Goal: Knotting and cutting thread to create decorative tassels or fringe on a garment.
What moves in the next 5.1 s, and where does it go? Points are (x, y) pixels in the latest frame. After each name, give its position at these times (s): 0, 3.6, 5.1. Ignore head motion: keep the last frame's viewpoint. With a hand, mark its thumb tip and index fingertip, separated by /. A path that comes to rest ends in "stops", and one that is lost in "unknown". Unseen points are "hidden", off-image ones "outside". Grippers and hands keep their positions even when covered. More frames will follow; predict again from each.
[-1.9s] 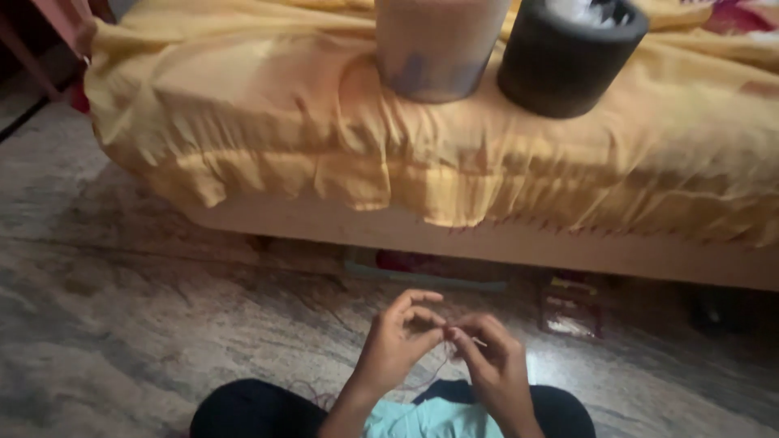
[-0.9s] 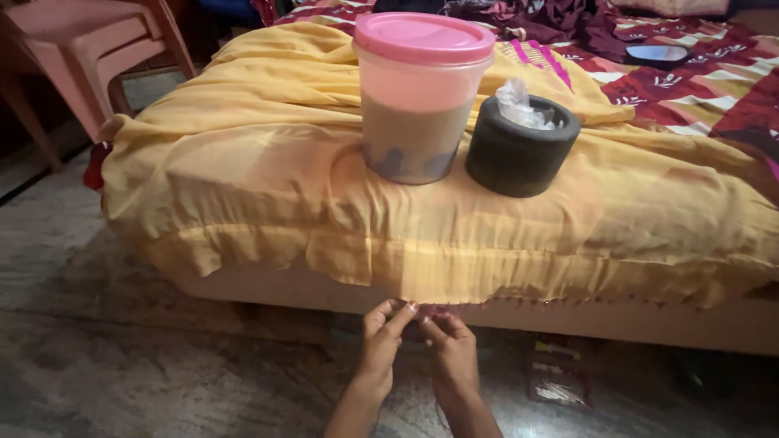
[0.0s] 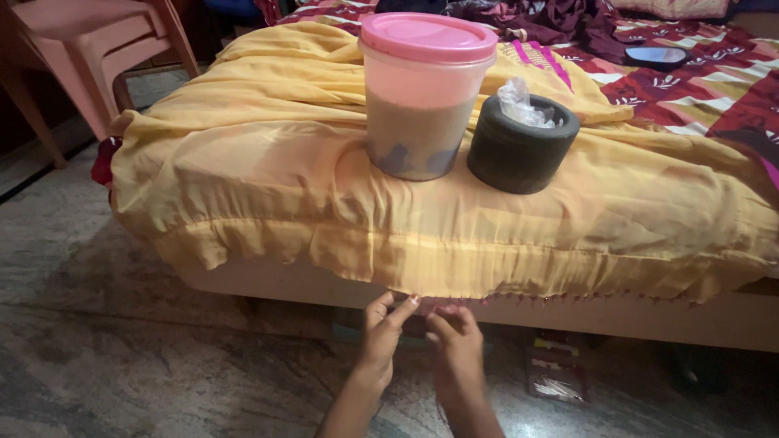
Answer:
dark red thread: (428, 341) (467, 395) (430, 344)
sewing needle: (426, 310) hidden (416, 361)
left hand: (412, 299)/(417, 299) (408, 334)/(411, 326) (414, 365)/(412, 364)
right hand: (429, 315)/(438, 308) outside (449, 357)/(439, 348)

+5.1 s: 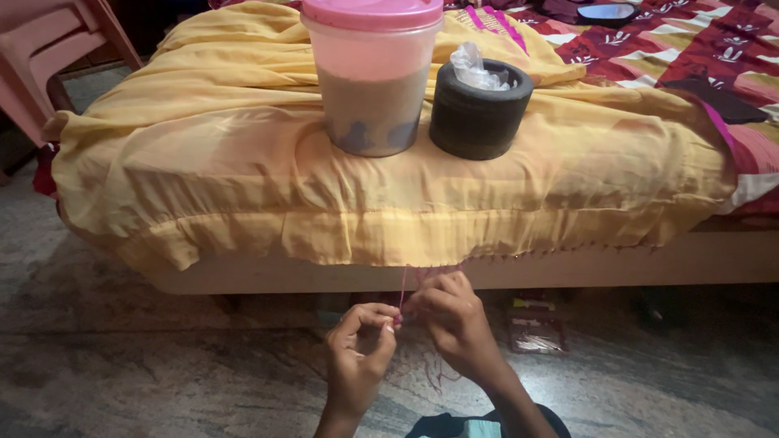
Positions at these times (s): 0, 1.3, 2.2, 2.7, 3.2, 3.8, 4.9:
dark red thread: (403, 307) (424, 337) (410, 316) (399, 350) (414, 318) (406, 288) (425, 276)
left hand: (390, 327)/(388, 327) (374, 316)/(376, 319) (392, 324)/(393, 323) (397, 293)/(399, 293) (398, 284)/(400, 286) (394, 283)/(400, 291) (423, 268)/(423, 264)
right hand: (422, 315)/(412, 309) (571, 432)/(573, 423) (412, 358)/(408, 339) unknown

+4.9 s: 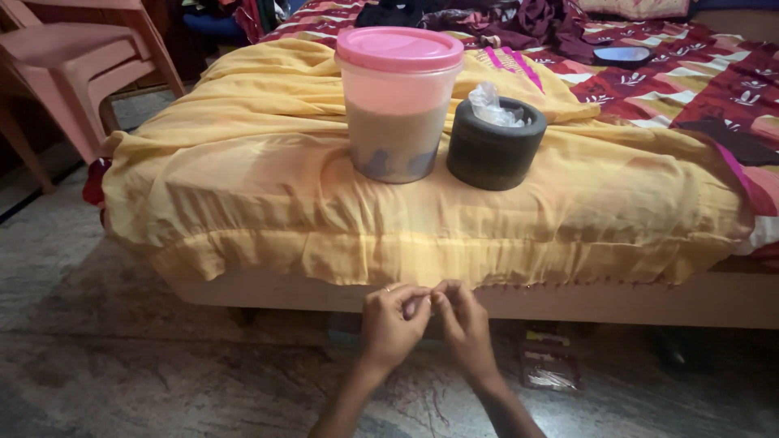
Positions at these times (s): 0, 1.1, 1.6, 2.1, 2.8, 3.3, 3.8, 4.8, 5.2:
dark red thread: (428, 304) (414, 316) (409, 318) (423, 307) (428, 302) (432, 301) (426, 300) (406, 316) (407, 317)
left hand: (427, 296)/(427, 292) (401, 318)/(400, 311) (398, 313)/(395, 314) (416, 307)/(413, 307) (414, 284)/(418, 290) (425, 300)/(425, 293) (418, 297)/(416, 294) (393, 320)/(390, 322) (395, 323)/(392, 324)
right hand: (438, 297)/(437, 296) (426, 314)/(426, 309) (432, 303)/(421, 306) (434, 305)/(424, 307) (429, 325)/(422, 300) (438, 297)/(434, 297) (430, 306)/(431, 293) (418, 304)/(412, 301) (420, 308)/(415, 308)

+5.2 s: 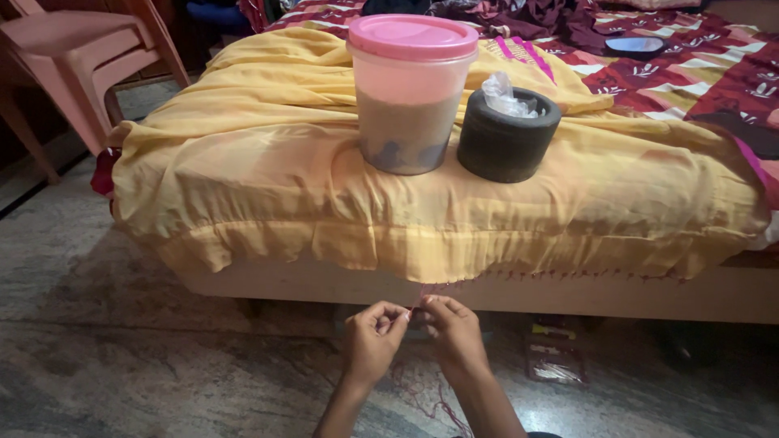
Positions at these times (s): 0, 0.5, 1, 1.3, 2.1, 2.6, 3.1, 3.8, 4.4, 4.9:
dark red thread: (417, 309) (421, 309) (428, 304) (431, 302) (426, 307) (427, 299) (425, 302) (442, 405) (449, 403) (449, 401)
left hand: (405, 315)/(403, 317) (408, 311)/(406, 312) (420, 305)/(424, 305) (422, 303)/(425, 305) (417, 306)/(420, 306) (406, 301)/(405, 300) (406, 306)/(406, 306) (419, 296)/(420, 297) stops

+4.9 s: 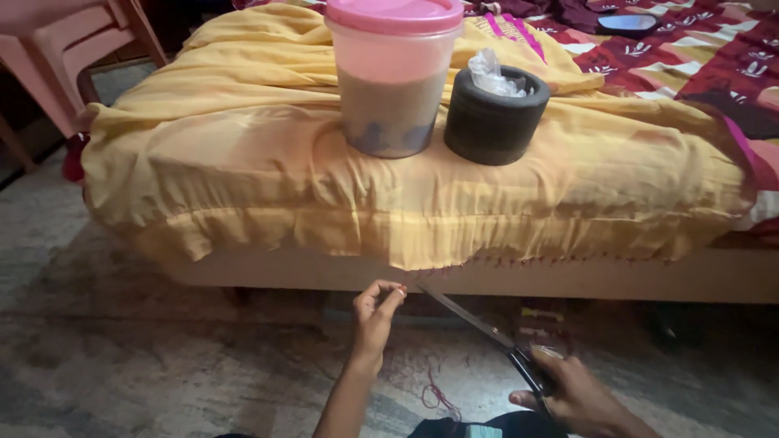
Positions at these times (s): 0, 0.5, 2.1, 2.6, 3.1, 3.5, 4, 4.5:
dark red thread: (433, 392) (432, 392) (429, 383) (430, 388) (428, 383) (426, 391) (387, 437) outside
left hand: (401, 290)/(403, 292) (397, 288)/(399, 289) (407, 277)/(407, 278) (413, 281)/(416, 278) (427, 302)/(426, 300) (361, 293)/(360, 287) (218, 348)/(216, 343) (181, 391)/(176, 394)
right hand: (515, 399)/(526, 379) (504, 380)/(523, 365) unknown

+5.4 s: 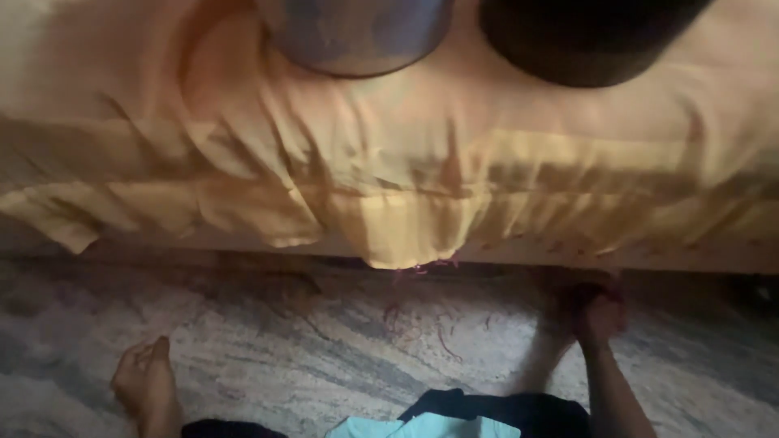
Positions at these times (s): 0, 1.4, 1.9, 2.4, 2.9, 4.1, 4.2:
dark red thread: (365, 369) (280, 401) outside outside outside outside outside
sewing needle: hidden (451, 404) outside outside outside (446, 401) (444, 386)
left hand: (162, 343)/(154, 346) (451, 437)/(457, 423) outside outside outside (442, 424)/(446, 403) (440, 413)/(442, 391)
right hand: (572, 302)/(569, 305) (471, 402)/(464, 397) outside outside outside (454, 417)/(446, 394) (457, 400)/(451, 379)

